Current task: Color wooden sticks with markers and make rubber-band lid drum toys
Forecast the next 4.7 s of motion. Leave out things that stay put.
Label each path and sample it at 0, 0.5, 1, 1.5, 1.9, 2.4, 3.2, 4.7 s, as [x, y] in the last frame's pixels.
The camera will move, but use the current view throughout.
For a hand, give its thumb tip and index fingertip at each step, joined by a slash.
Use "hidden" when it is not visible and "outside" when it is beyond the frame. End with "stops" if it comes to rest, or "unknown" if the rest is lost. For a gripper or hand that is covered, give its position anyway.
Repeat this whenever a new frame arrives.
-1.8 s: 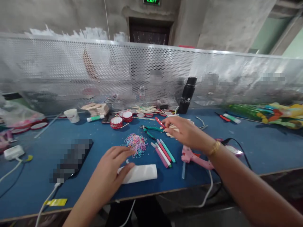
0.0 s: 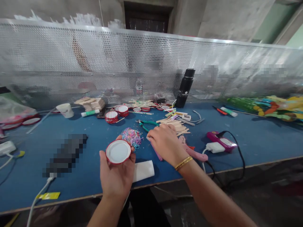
red jar lid with white inside: [118, 152] [119, 151] [114, 153] [113, 155] [113, 156] stops
left hand: [102, 149]/[119, 136] [103, 148]/[120, 137] [97, 151]/[114, 138] [93, 153]/[112, 140] [94, 155]/[112, 141] [93, 155]/[114, 141] [94, 156]/[115, 140] [94, 154]/[116, 140]
right hand: [149, 137]/[149, 140] [143, 133]/[142, 136] [144, 133]/[143, 135] [130, 139]/[126, 139] [134, 127]/[127, 122] [134, 135]/[129, 134] [130, 139]/[125, 140] [136, 139]/[129, 139]

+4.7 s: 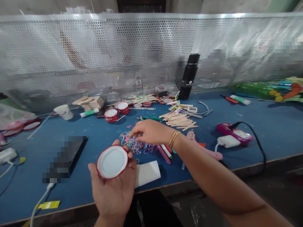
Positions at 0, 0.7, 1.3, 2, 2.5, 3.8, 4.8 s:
right hand: [137, 139]/[129, 139] [140, 136]/[135, 137] [135, 126]/[130, 124] [156, 147]/[150, 137] [147, 132]/[145, 131] unknown

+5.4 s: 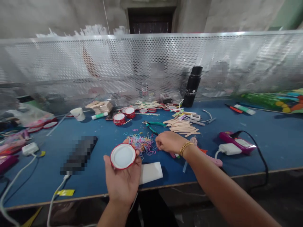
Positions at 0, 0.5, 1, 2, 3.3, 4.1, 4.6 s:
red jar lid with white inside: [123, 156] [129, 153] [131, 148] [129, 149] [135, 150] stops
small pink rubber band: [158, 147] [142, 137] [140, 138] [139, 141] [138, 149] stops
left hand: [107, 154]/[124, 141] [121, 144]/[127, 137] [140, 141]/[139, 140] [137, 140]/[136, 141] [132, 140]/[132, 143] stops
right hand: [163, 147]/[160, 149] [144, 137]/[142, 134] [141, 140]/[141, 137] [146, 139]/[137, 132] [137, 165]/[132, 139] stops

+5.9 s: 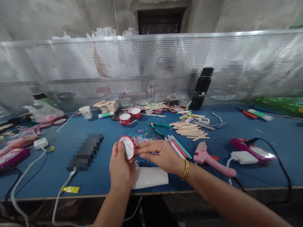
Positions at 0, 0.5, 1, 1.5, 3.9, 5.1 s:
red jar lid with white inside: [127, 149] [136, 148] [142, 144] [137, 143] [139, 140] [139, 147]
small pink rubber band: [129, 147] [138, 146] [147, 141] [142, 140] hidden hidden
small pale pink rubber band: hidden hidden hidden hidden [147, 145] [152, 134]
left hand: [125, 139]/[124, 141] [131, 139]/[131, 142] [148, 149]/[135, 134] [147, 147]/[130, 134] [148, 143]/[146, 144] [142, 147]/[137, 139]
right hand: [138, 157]/[133, 153] [144, 141]/[140, 141] [147, 137]/[145, 136] [155, 131]/[153, 131] [147, 148]/[150, 149] [152, 139]/[145, 125]

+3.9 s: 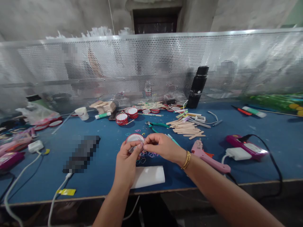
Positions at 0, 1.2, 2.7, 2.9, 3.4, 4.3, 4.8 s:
red jar lid with white inside: [135, 141] [135, 147] [140, 150] [140, 150] [140, 151] [123, 147] [124, 149]
small pale pink rubber band: [143, 145] [148, 134] [143, 149] [143, 149] [143, 150] [124, 147] [128, 148]
left hand: [144, 143]/[142, 144] [138, 147]/[133, 140] [140, 149]/[136, 139] [140, 149]/[137, 139] [139, 147]/[136, 140] [126, 142]/[122, 140] [124, 142]/[120, 139]
right hand: [143, 148]/[147, 149] [147, 139]/[141, 125] [140, 167]/[138, 140] [140, 167]/[139, 140] [139, 167]/[138, 142] [135, 159]/[134, 159] [135, 157]/[133, 158]

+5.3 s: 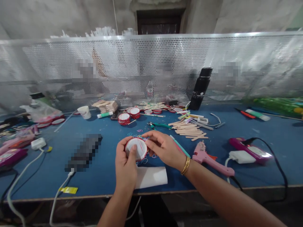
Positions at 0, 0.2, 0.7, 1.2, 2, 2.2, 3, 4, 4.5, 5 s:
red jar lid with white inside: [136, 149] [138, 149] [142, 146] [148, 148] [149, 149] [148, 149] [146, 148] [132, 146] stops
small pale pink rubber band: [141, 148] [142, 148] [148, 144] [154, 146] [155, 147] [154, 147] [152, 147] [136, 143] stops
left hand: [134, 144]/[131, 139] [136, 144]/[133, 139] [151, 154]/[137, 135] [155, 157]/[145, 137] [156, 157]/[146, 138] [155, 157]/[145, 138] [145, 145]/[143, 141] [131, 141]/[127, 140] stops
right hand: [145, 141]/[142, 138] [144, 143]/[142, 139] [148, 138]/[145, 137] [151, 135]/[149, 138] [151, 136]/[151, 140] [150, 136]/[151, 141] [151, 135]/[149, 137] [156, 144]/[154, 145] [157, 141]/[152, 142] [157, 139]/[154, 140]

